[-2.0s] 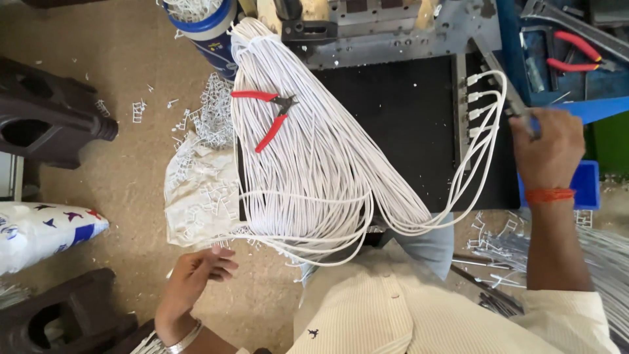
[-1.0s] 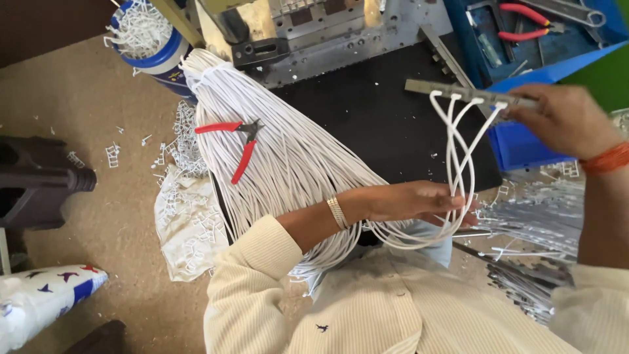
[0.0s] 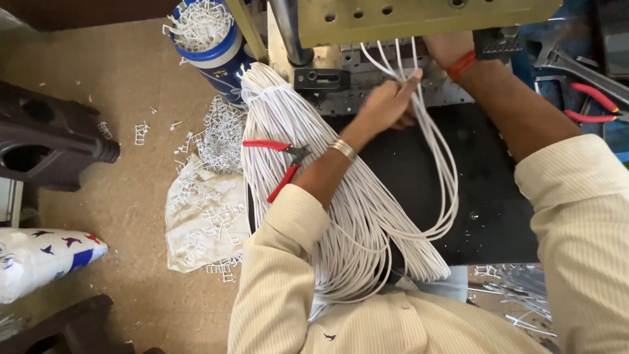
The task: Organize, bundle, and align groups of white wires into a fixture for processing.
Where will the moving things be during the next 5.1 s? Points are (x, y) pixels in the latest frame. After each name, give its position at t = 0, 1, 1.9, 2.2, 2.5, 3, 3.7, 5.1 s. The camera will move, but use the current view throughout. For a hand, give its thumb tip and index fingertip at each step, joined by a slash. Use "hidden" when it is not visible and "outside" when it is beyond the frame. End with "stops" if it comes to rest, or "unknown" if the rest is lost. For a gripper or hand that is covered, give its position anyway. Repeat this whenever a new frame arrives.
slotted metal fixture bar: (516, 146) (516, 146) (516, 146) (516, 146) (516, 146) (516, 146) (516, 146) (514, 162)
group of four white cables: (437, 148) (430, 157) (432, 146) (429, 158) (429, 166) (426, 165) (412, 153) hidden
left hand: (417, 77)/(409, 106) (375, 61)/(369, 42) (368, 58)/(361, 35) (377, 59)/(370, 37) (384, 59)/(379, 37) (392, 62)/(394, 39) (358, 5)/(360, 5) unknown
right hand: (426, 24)/(425, 17) (396, 38)/(406, 31) (380, 21)/(380, 7) (422, 34)/(423, 18) (489, 120)/(492, 108) (469, 218)/(470, 209) (477, 208)/(478, 202) (503, 199)/(519, 179)

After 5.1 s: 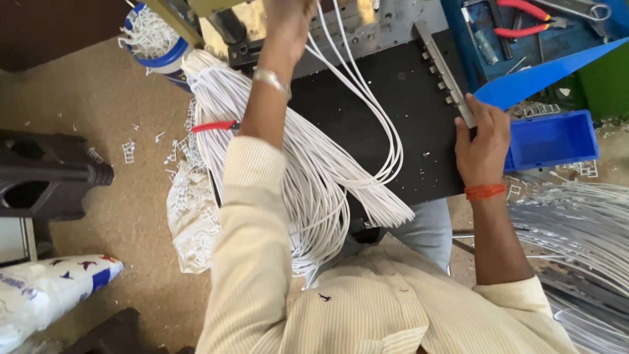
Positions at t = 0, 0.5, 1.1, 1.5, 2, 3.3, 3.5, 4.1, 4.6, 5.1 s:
slotted metal fixture bar: (444, 76) (433, 84) (434, 107) (434, 120) (431, 66) (431, 66) (431, 66) (453, 51) (466, 36) (478, 53)
group of four white cables: hidden hidden hidden (367, 215) (407, 209) (429, 184) (435, 186) (444, 180) (443, 186) (426, 184)
right hand: (460, 122)/(469, 97) (460, 125)/(459, 116) (453, 136)/(459, 121) (456, 147)/(464, 132) (436, 232)/(423, 215) (443, 120)/(417, 121) (469, 115)/(448, 109) (476, 113)/(452, 114) (479, 113)/(463, 96) (486, 113)/(458, 107)

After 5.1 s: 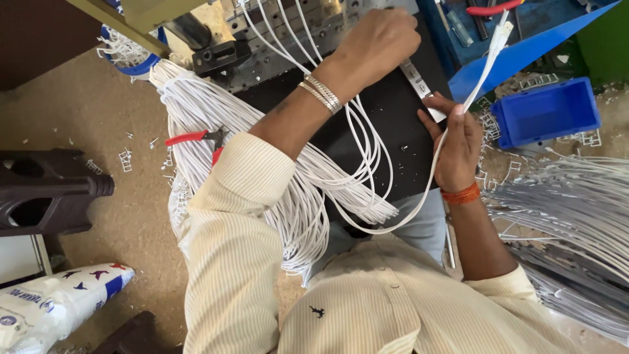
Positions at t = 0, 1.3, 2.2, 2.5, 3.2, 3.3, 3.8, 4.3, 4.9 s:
slotted metal fixture bar: (412, 74) (421, 82) (422, 83) (425, 81) (430, 87) (429, 89) (406, 103) (381, 88) (380, 80)
group of four white cables: (408, 187) (407, 169) (408, 165) (398, 156) (397, 159) (398, 159) (399, 160) (406, 160) (406, 160)
left hand: (403, 43)/(400, 45) (423, 57)/(423, 55) (463, 43)/(474, 29) (427, 75)/(424, 71) (426, 78)/(425, 73) (428, 83)/(426, 78) (418, 87)/(414, 70) outside outside
right hand: (462, 110)/(435, 104) (468, 105)/(439, 100) (453, 107)/(429, 96) (475, 105)/(434, 110) (467, 104)/(430, 111) (464, 105)/(428, 113) (415, 122)/(424, 103) (399, 131)/(406, 103) (403, 122)/(411, 105)

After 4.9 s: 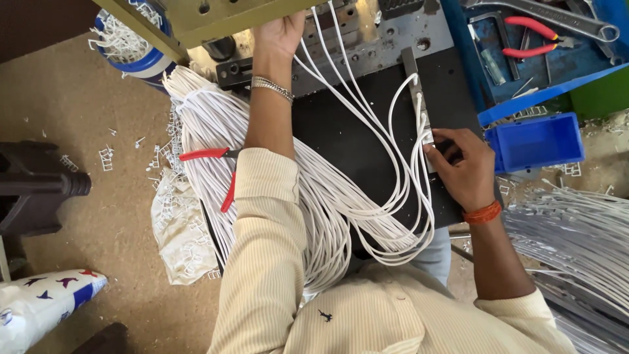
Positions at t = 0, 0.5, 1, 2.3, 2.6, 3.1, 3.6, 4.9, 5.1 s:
slotted metal fixture bar: (420, 110) (419, 111) (419, 112) (400, 117) stops
left hand: outside outside outside (358, 265)/(351, 243) (356, 268)/(353, 247) (353, 281)/(354, 260) (313, 215)/(312, 186) (318, 117)/(299, 132) (318, 117)/(299, 132)
right hand: (426, 148)/(435, 133) (427, 148)/(436, 133) (426, 148)/(435, 135) (414, 215)/(429, 154) (423, 235)/(425, 172) (439, 233)/(434, 168) (412, 112)/(411, 84) (401, 110)/(396, 87) (401, 110)/(396, 88)

